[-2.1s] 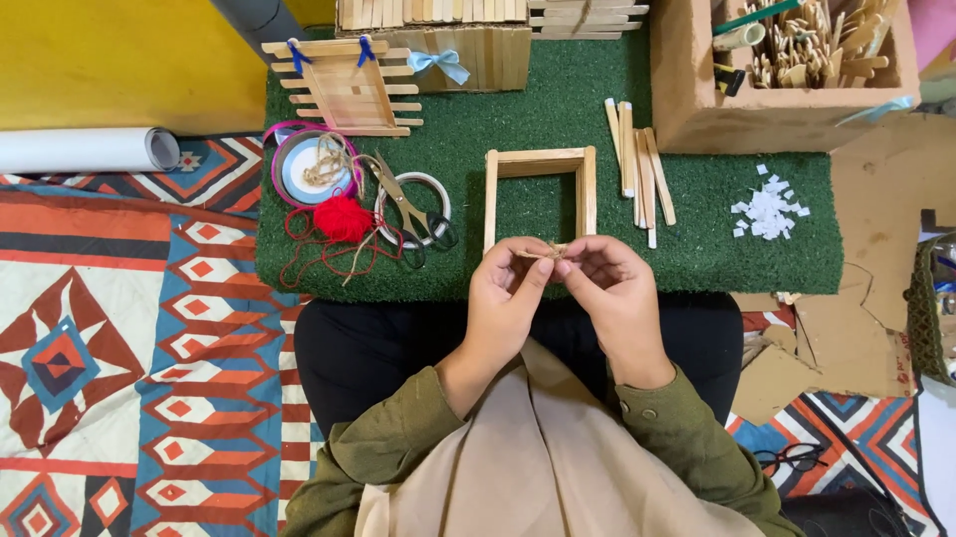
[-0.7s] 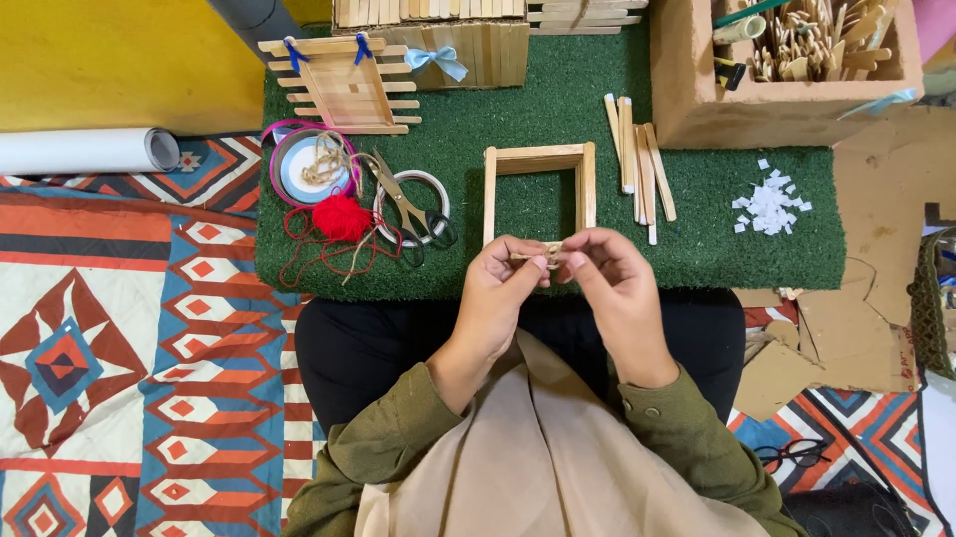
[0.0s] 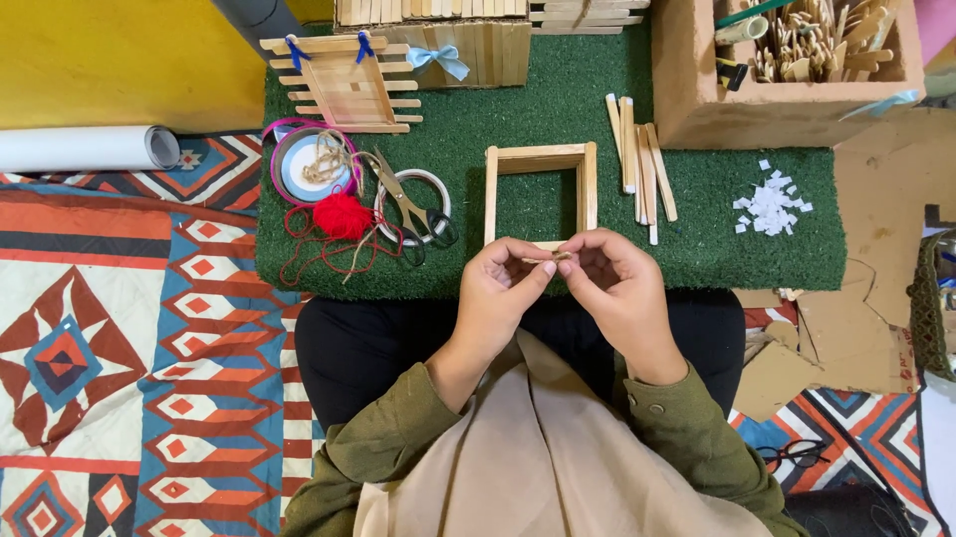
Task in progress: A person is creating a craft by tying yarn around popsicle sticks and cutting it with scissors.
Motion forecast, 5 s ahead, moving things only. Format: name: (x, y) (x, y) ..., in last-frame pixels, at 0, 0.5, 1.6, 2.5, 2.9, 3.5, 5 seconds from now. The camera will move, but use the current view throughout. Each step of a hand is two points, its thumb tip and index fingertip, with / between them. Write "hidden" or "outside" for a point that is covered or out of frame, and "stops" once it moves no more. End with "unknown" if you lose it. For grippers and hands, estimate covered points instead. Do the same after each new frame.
left hand: (555, 268)/(549, 256) (539, 249)/(548, 248) (546, 265)/(551, 263) (558, 261)/(556, 254) (548, 256)/(548, 251) (543, 255)/(544, 244) (550, 271)/(550, 245)

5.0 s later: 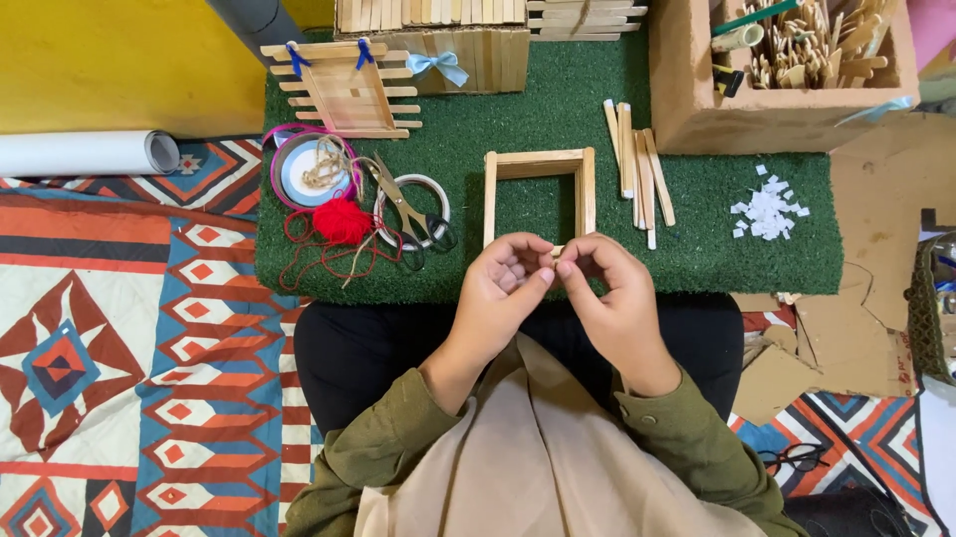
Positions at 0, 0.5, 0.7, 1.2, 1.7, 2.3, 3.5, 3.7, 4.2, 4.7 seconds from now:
small jute twine bow: (554, 258) (559, 259) (563, 262) (554, 260) (549, 275) (560, 272) (550, 266) (543, 266) (506, 244) (449, 231)
left hand: (549, 272)/(549, 247) (556, 272)/(555, 252) (560, 272)/(555, 256) (550, 259)/(540, 242) (544, 266)/(542, 249) (557, 266)/(544, 259) (541, 264)/(524, 250) (540, 269)/(528, 251) (501, 246)/(480, 237) (438, 234)/(419, 230)
right hand: (558, 260)/(558, 265) (564, 261)/(554, 265) (578, 258)/(564, 264) (558, 266)/(557, 252) (556, 271)/(558, 261) (564, 269)/(570, 258) (558, 271)/(557, 257) (552, 274)/(553, 266) (589, 235)/(571, 218) (533, 250)/(519, 247)

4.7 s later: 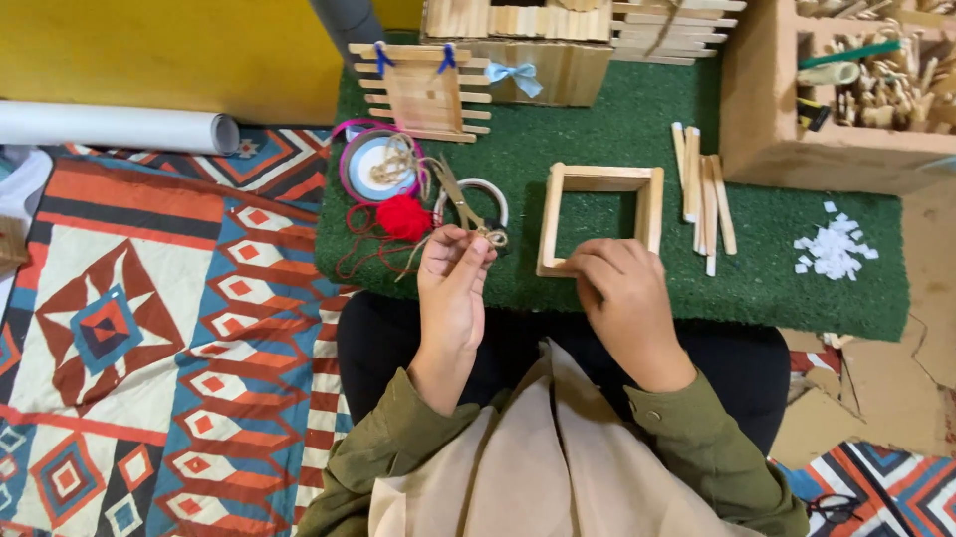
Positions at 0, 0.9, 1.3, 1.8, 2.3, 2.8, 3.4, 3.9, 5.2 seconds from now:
small jute twine bow: (491, 237) (385, 229) (375, 227) (431, 258) (455, 273) (453, 273) (441, 276) (434, 270) (436, 270)
white tape roll: (471, 212) (471, 212) (471, 212) (454, 223) (462, 248) (460, 253) (445, 252) (448, 261) (451, 263)
black-handled scissors: (462, 209) (445, 199) (453, 182) (442, 188) (453, 191) (453, 191) (453, 191) (463, 186) (551, 117)
loose tangle of jute twine: (396, 161) (396, 161) (396, 161) (396, 161) (396, 161) (396, 161) (396, 161) (396, 161) (445, 157)
left hand: (481, 240)/(462, 234) (379, 234)/(362, 228) (364, 232)/(346, 230) (432, 258)/(407, 266) (457, 280)/(439, 285) (448, 275)/(434, 262) (439, 278)/(436, 248) (428, 271)/(419, 231) (427, 274)/(424, 229)
right hand: (576, 264)/(563, 259) (493, 222)/(493, 194) (472, 254)/(465, 233) (469, 209)/(469, 213) (476, 235)/(474, 208) (469, 245)/(466, 235) (462, 192)/(451, 166) (504, 197)/(491, 185) (566, 162)/(574, 85)

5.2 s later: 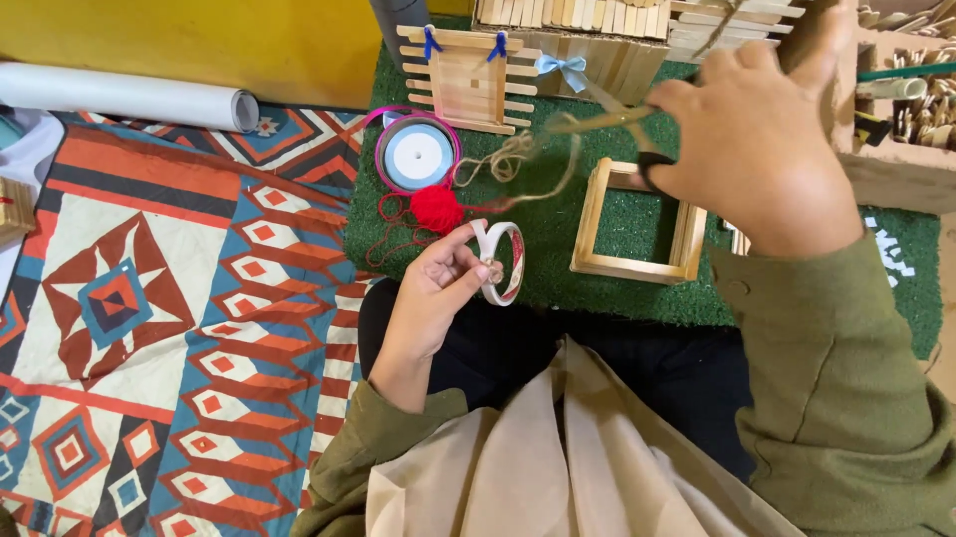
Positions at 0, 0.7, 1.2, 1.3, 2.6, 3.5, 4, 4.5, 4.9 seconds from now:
small jute twine bow: (491, 270) (503, 264) (507, 261) (508, 261) (512, 277) (473, 266) (476, 265) (484, 259) (501, 234)
white tape roll: (503, 263) (515, 261) (515, 261) (514, 263) (517, 277) (484, 273) (488, 271) (494, 269) (497, 211)
black-handled scissors: (632, 119) (581, 168) (577, 240) (577, 240) (583, 250) (504, 188) (490, 184) (503, 197) (521, 215)
left hand: (483, 273)/(481, 226) (495, 268)/(494, 219) (503, 269)/(504, 215) (504, 271)/(505, 217) (513, 288)/(518, 238) (466, 265)/(454, 212) (470, 264)/(456, 207) (478, 259)/(466, 210) (502, 237)/(477, 163)
right hand: (641, 168)/(658, 87) (593, 226)/(594, 168) (603, 286)/(603, 253) (610, 275)/(598, 251) (637, 259)/(596, 249) (512, 223)/(545, 219) (519, 232)/(526, 217) (471, 210)/(470, 209) (558, 184)/(561, 192)

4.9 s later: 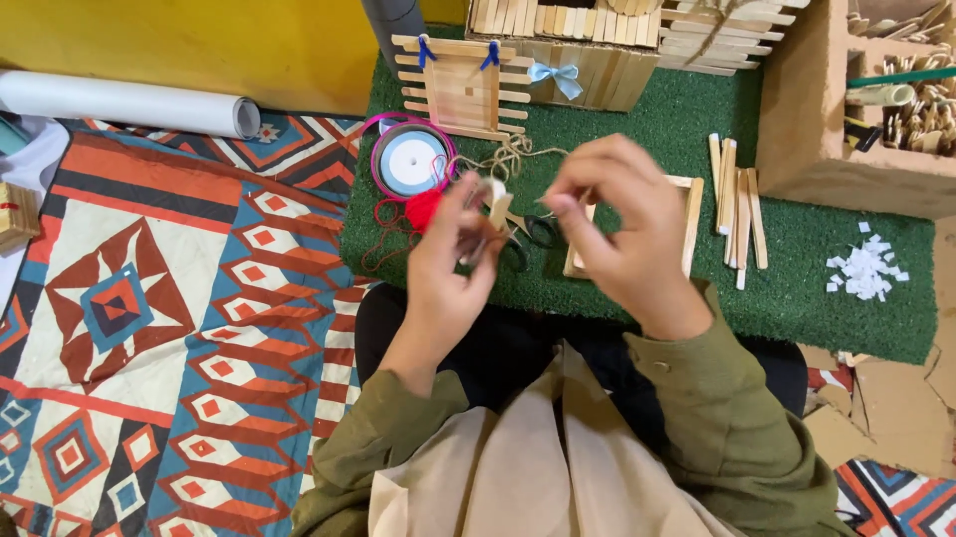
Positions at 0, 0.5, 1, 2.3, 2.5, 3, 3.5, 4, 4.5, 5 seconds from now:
small jute twine bow: (494, 239) (545, 274) (575, 356) (588, 367) (607, 337) (609, 308) (613, 314) (623, 337) (643, 366) (636, 342)
small piece of white tape: (541, 201) (563, 289) (584, 374) (585, 367) (594, 350) (615, 311) hidden hidden hidden hidden
left hand: (496, 242)/(470, 170) (533, 280)/(554, 303) (547, 359)/(575, 403) (580, 371)/(554, 446) (600, 355)/(556, 281) (610, 316)/(594, 324) (610, 309)/(618, 312) (600, 318)/(621, 332) (641, 372)/(638, 356) (638, 331)/(639, 334)
right hand: (546, 189)/(550, 196) (585, 260)/(591, 257) (591, 362)/(596, 360) (592, 379)/(596, 291) (624, 348)/(650, 297) (631, 323)/(633, 290) (612, 316)/(614, 314) (616, 333)/(645, 308) (666, 356)/(655, 380) (643, 341)/(636, 339)

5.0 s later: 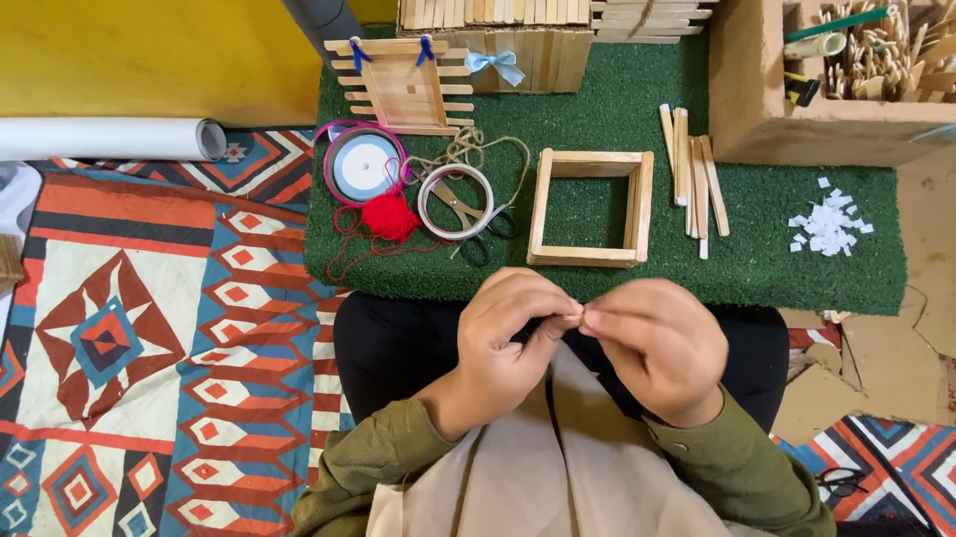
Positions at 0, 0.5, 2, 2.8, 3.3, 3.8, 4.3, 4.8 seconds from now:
small piece of white tape: hidden (587, 313) hidden (576, 310) (577, 310) (578, 310) (576, 303) (575, 297)
left hand: (578, 304)/(580, 308) (578, 317)/(579, 320) (579, 301)/(574, 307) (582, 312)/(574, 309) (582, 329)/(574, 303) (571, 302)/(574, 311) (581, 311)/(578, 314) (582, 309)/(581, 309)
right hand: (592, 316)/(583, 314) (598, 310)/(590, 320) (579, 297)/(579, 297) (583, 304)/(583, 304) (590, 317)/(591, 307) (585, 305)/(582, 310) (593, 304)/(595, 302) (592, 309)/(595, 306)

